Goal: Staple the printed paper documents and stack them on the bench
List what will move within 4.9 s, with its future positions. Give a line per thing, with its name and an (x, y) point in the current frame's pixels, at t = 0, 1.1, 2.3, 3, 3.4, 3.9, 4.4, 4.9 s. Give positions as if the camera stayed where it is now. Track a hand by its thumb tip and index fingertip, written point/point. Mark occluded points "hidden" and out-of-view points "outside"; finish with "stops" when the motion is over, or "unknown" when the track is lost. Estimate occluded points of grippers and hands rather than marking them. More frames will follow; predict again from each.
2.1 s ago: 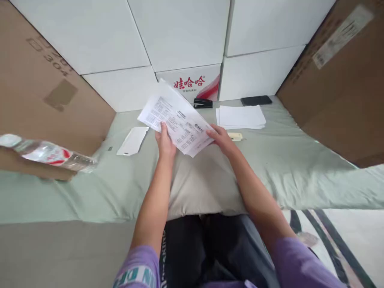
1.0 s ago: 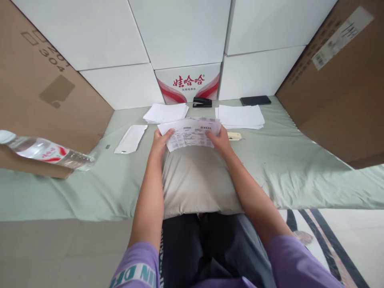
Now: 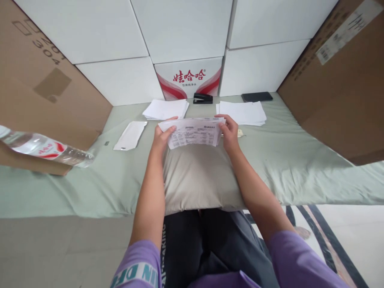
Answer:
printed paper set: (193, 133) (187, 140) (199, 159) (203, 158) (201, 155) (184, 125) (199, 133) (199, 132)
cream stapler: (240, 133) (240, 133) (240, 133) (230, 131) (230, 131) (241, 130) stops
left hand: (175, 126)/(175, 120) (170, 134)/(178, 132) (191, 133)/(193, 133) (194, 133)/(196, 132) (191, 130)/(192, 128) (154, 120)/(153, 117) (182, 129)/(180, 126) (186, 126)/(184, 124)
right hand: (220, 121)/(215, 118) (206, 130)/(204, 127) (238, 119)/(234, 118) (232, 125)/(228, 125) (230, 124)/(227, 125) (208, 135)/(204, 135) (222, 125)/(218, 127) (218, 127)/(214, 127)

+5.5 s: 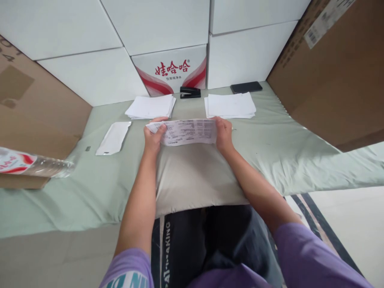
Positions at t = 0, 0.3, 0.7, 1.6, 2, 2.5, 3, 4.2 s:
printed paper set: (185, 132) (185, 130) (179, 141) (187, 145) stops
cream stapler: (225, 127) (225, 127) (225, 127) (225, 127) (215, 128) (218, 127) (218, 127) (206, 128)
left hand: (165, 124)/(166, 120) (168, 126)/(166, 122) (166, 134)/(167, 128) (173, 139)/(175, 133) (172, 135)/(171, 128) (212, 167)/(213, 140) (212, 164)/(214, 143) (215, 161)/(214, 144)

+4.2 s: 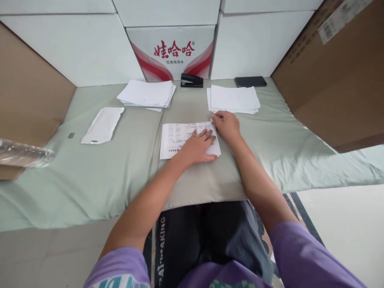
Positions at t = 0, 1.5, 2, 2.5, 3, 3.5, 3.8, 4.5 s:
printed paper set: (189, 140) (190, 142) (190, 142) (190, 142) (190, 142) (190, 144) (189, 146) (186, 105)
cream stapler: (214, 119) (217, 119) (216, 120) (217, 119) (216, 120) (219, 122) (218, 122) (231, 123)
left hand: (216, 156)/(215, 138) (215, 119)/(210, 121) (216, 120)/(209, 121) (214, 122)/(208, 122) (208, 122)/(203, 116) (209, 133)/(206, 121) (206, 131)/(203, 128) unknown
right hand: (214, 116)/(213, 119) (216, 117)/(215, 120) (215, 118)/(214, 120) (215, 118)/(214, 120) (219, 116)/(216, 119) (226, 112)/(222, 114) (225, 112)/(222, 115) (208, 113)/(205, 109)

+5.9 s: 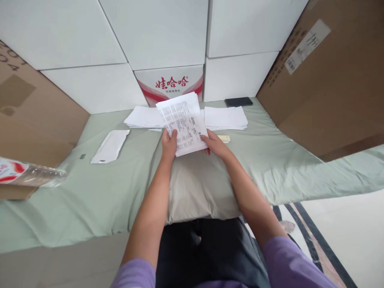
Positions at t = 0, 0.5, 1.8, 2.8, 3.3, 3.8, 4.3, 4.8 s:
printed paper set: (184, 124) (184, 123) (225, 113) (224, 118) stops
blank white paper set: (145, 118) (145, 118) (145, 118) (145, 118) (144, 115) (146, 113) (149, 118) (151, 105)
left hand: (176, 129)/(175, 125) (176, 129)/(174, 124) (191, 134)/(190, 130) (197, 149)/(199, 143) (198, 149)/(197, 141) (197, 152)/(197, 145) (195, 152)/(197, 152) (196, 149)/(196, 151)
right hand: (199, 135)/(197, 134) (202, 131)/(201, 136) (245, 111)/(243, 112) (160, 132)/(158, 122) (166, 124)/(165, 126) (169, 113)/(168, 116) (171, 120)/(175, 126) (181, 114)/(179, 114)

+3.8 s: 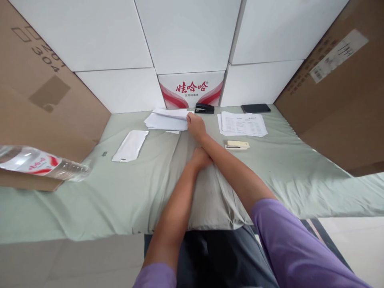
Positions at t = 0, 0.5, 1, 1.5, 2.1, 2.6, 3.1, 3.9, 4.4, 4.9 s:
blank white paper set: (171, 116) (172, 121) (178, 109) (204, 133) (213, 145) (208, 145) (203, 139) (208, 171) (212, 164) (219, 167)
right hand: (189, 117)/(187, 120) (189, 123)/(192, 130) (201, 118)/(198, 118) (228, 142)/(227, 142) (227, 146)/(224, 142) (225, 148)/(222, 140) (221, 144)/(218, 140) (254, 134)/(255, 132) (248, 133)/(248, 129) (255, 129)/(252, 130)

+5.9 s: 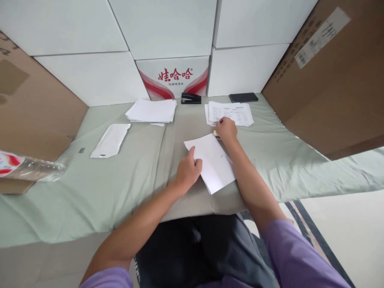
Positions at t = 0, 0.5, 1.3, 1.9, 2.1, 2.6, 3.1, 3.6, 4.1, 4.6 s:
blank white paper set: (211, 162) (213, 164) (217, 164) (216, 165) (216, 165) (215, 168) (215, 168) (213, 168) (213, 167) (203, 141)
cream stapler: (217, 134) (215, 133) (233, 136) (234, 134) (234, 134) (234, 135) (234, 135) (228, 135) (228, 133) (225, 122)
left hand: (197, 159)/(193, 147) (202, 164)/(197, 150) (203, 155)/(201, 148) (222, 122)/(213, 127) (224, 125)/(216, 132) (220, 127)/(215, 133) (221, 127)/(216, 133) (214, 137)/(211, 135) (213, 137)/(211, 138) (185, 115)/(185, 116)
right hand: (220, 124)/(217, 125) (219, 124)/(217, 125) (216, 125)/(213, 124) (211, 129)/(213, 125) (210, 127)/(214, 123) (213, 127)/(213, 124) (213, 128)/(212, 126) (217, 122)/(213, 124) (220, 120)/(216, 121) (221, 117)/(216, 122)

